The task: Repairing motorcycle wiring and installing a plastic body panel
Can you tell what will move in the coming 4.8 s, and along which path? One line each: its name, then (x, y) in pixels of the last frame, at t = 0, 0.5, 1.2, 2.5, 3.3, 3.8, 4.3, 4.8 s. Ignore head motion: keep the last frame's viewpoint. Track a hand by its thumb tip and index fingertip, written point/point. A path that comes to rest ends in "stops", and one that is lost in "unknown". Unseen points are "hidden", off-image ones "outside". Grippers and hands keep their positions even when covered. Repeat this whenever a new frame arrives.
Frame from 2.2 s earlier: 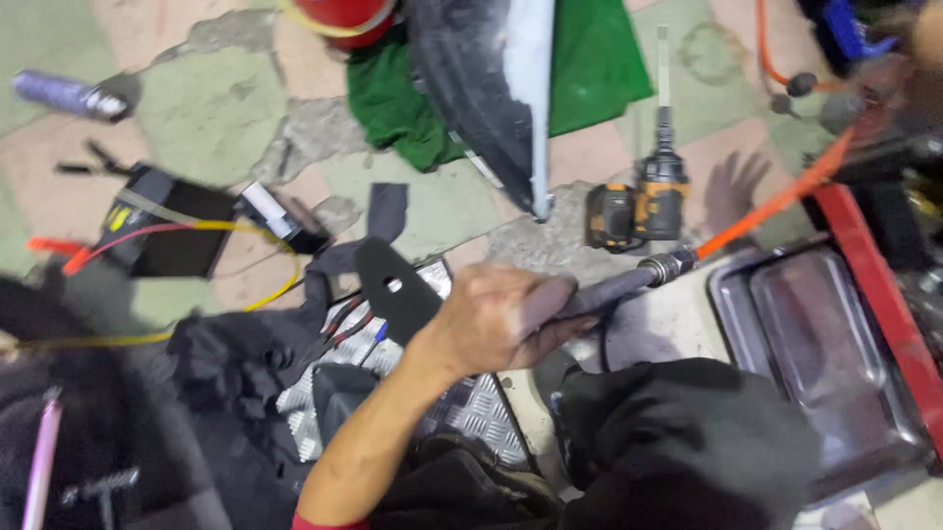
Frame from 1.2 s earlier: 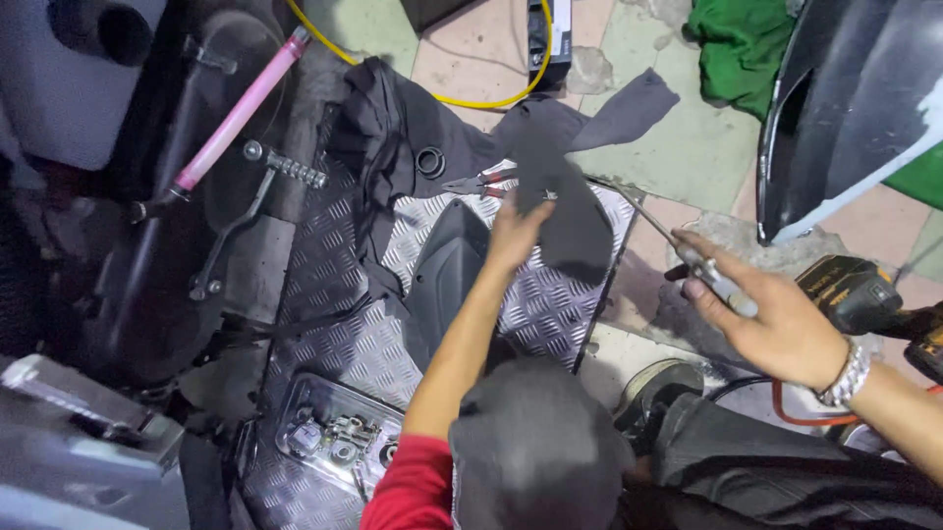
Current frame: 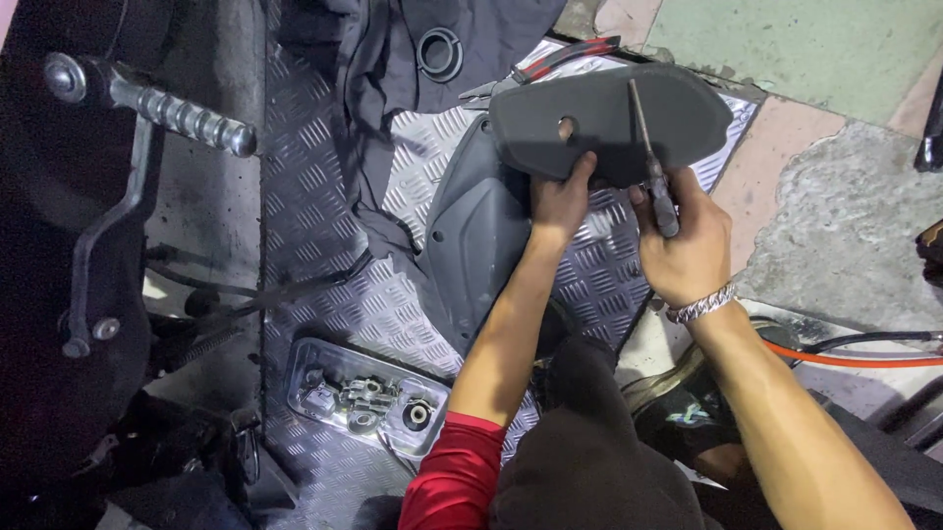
dark gray foam filter pad with hole: (610, 125) (610, 124) (603, 133) (608, 131) (784, 144) (770, 158) (763, 164) (726, 171)
metal air blow gun with orange hose: (657, 188) (681, 187) (716, 209) (671, 193) (925, 191) (924, 185) (922, 176) (900, 177)
gray cloth rag: (398, 66) (398, 66) (398, 66) (398, 66) (398, 66) (358, 48) (350, 23) (363, 55)
red and black pliers: (530, 72) (530, 72) (530, 72) (530, 72) (565, 61) (483, 130) stops
left hand: (594, 144)/(572, 133) (594, 143)/(568, 132) (594, 153)/(570, 135) (596, 154)/(579, 135) (503, 81)/(529, 50) (498, 57)/outside (388, 104)/(374, 85) (548, 172)/(544, 160)
right hand: (635, 194)/(654, 185) (660, 193)/(680, 195) (693, 210)/(711, 219) (660, 202)/(679, 188) (878, 194)/(878, 200) (863, 199)/(872, 219) (857, 201)/(856, 204) (832, 193)/(879, 175)

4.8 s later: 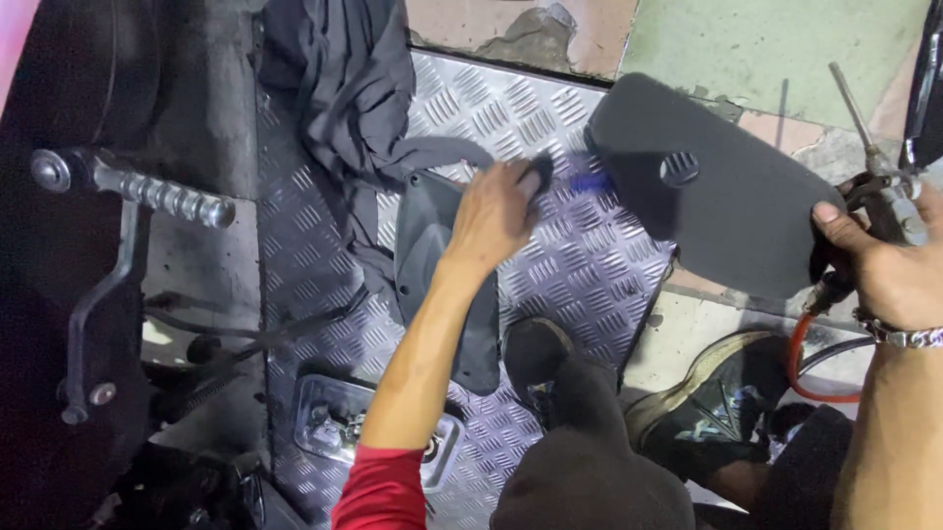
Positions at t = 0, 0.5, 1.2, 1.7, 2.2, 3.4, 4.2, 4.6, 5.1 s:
dark gray foam filter pad with hole: (715, 187) (678, 202) (652, 173) (653, 171) (649, 174) (649, 167) (647, 172) stops
metal air blow gun with orange hose: (887, 184) (841, 199) (707, 231) (671, 225) (646, 216) (646, 187) (740, 204) (798, 224) (809, 232)
left hand: (539, 201)/(534, 188) (648, 206)/(641, 180) (626, 181)/(618, 181) (627, 183)/(610, 181) (631, 177)/(614, 184) (620, 192)/(609, 203) (628, 176)/(621, 179) (627, 176)/(619, 176) (625, 176)/(613, 183)
right hand: (822, 203)/(867, 183) (809, 206)/(838, 200) (683, 225)/(700, 232) (643, 215)/(664, 220) (620, 215)/(637, 217) (620, 186)/(636, 205) (708, 196)/(740, 206) (765, 211)/(804, 218) (774, 223)/(820, 225)

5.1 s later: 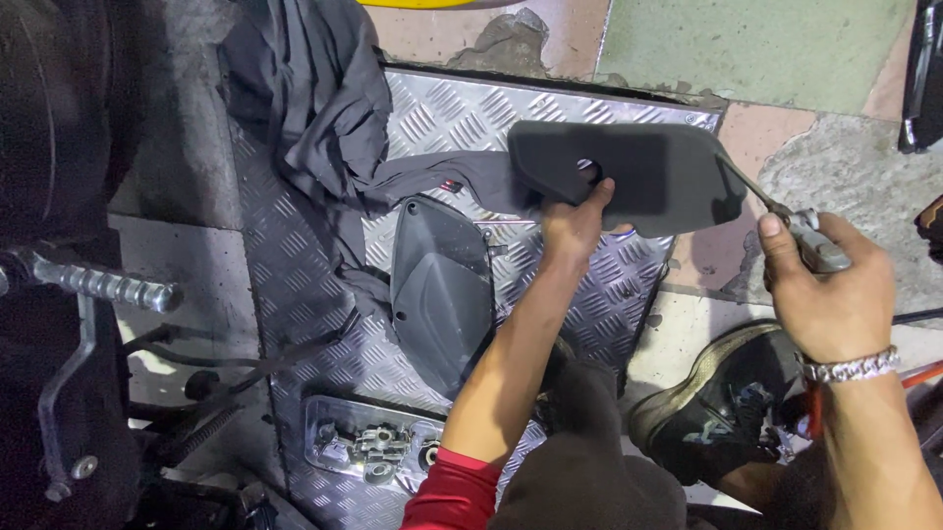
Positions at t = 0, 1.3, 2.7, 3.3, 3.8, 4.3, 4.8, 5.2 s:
dark gray foam filter pad with hole: (628, 177) (631, 174) (638, 161) (670, 182) (646, 170) (635, 154) (656, 169) (662, 175)
metal air blow gun with orange hose: (803, 233) (785, 215) (595, 190) (923, 213) (907, 234) (710, 336) (727, 334) (741, 327)
left hand: (609, 181)/(599, 187) (613, 180)/(605, 179) (619, 181)/(606, 176) (634, 219)/(611, 183) (608, 216)/(600, 175) (616, 206)/(579, 162) (624, 222)/(596, 175) (630, 225)/(607, 185)
right hand: (765, 225)/(816, 223) (745, 204)/(792, 202) (569, 196)/(591, 211) (862, 196)/(889, 187) (868, 223)/(881, 239) (677, 332)/(701, 317) (694, 320)/(718, 317) (696, 311)/(722, 333)

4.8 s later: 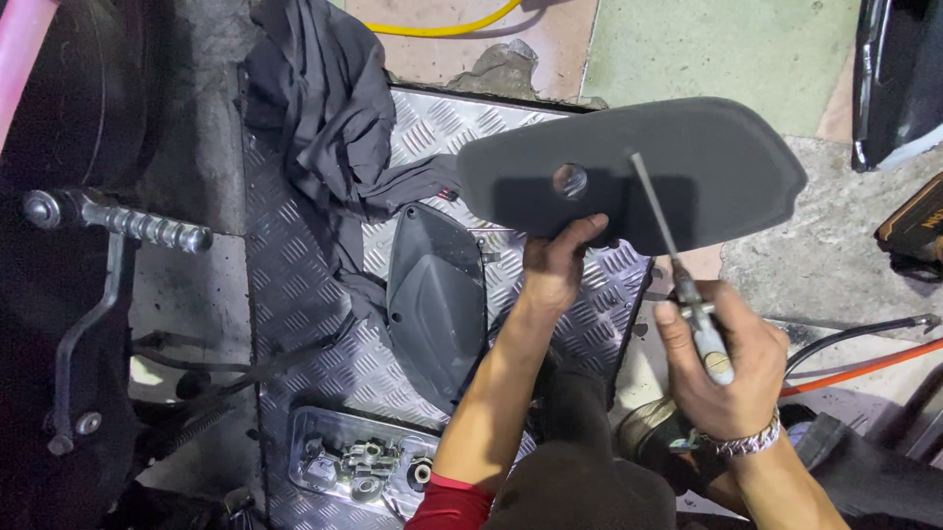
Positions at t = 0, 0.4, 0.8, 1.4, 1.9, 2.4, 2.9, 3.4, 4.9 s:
dark gray foam filter pad with hole: (631, 174) (636, 178) (641, 180) (658, 197) (608, 196) (597, 181) (602, 181) (597, 199) (557, 205)
metal air blow gun with orange hose: (698, 317) (709, 307) (716, 303) (631, 317) (749, 252) (749, 260) (752, 258) (761, 253) (632, 212)
left hand: (604, 221)/(578, 180) (609, 223)/(587, 189) (610, 225)/(589, 188) (624, 233)/(621, 231) (596, 243)/(595, 183) (601, 241)/(618, 214) (505, 212)/(516, 180) (582, 234)/(569, 201) (531, 204)/(521, 202)
right hand: (667, 304)/(690, 302) (669, 293)/(693, 314) (671, 289)/(697, 314) (596, 317)/(610, 309) (718, 253)/(728, 240) (687, 266)/(715, 247) (691, 263)/(719, 246) (712, 251)/(735, 234) (608, 212)/(637, 230)

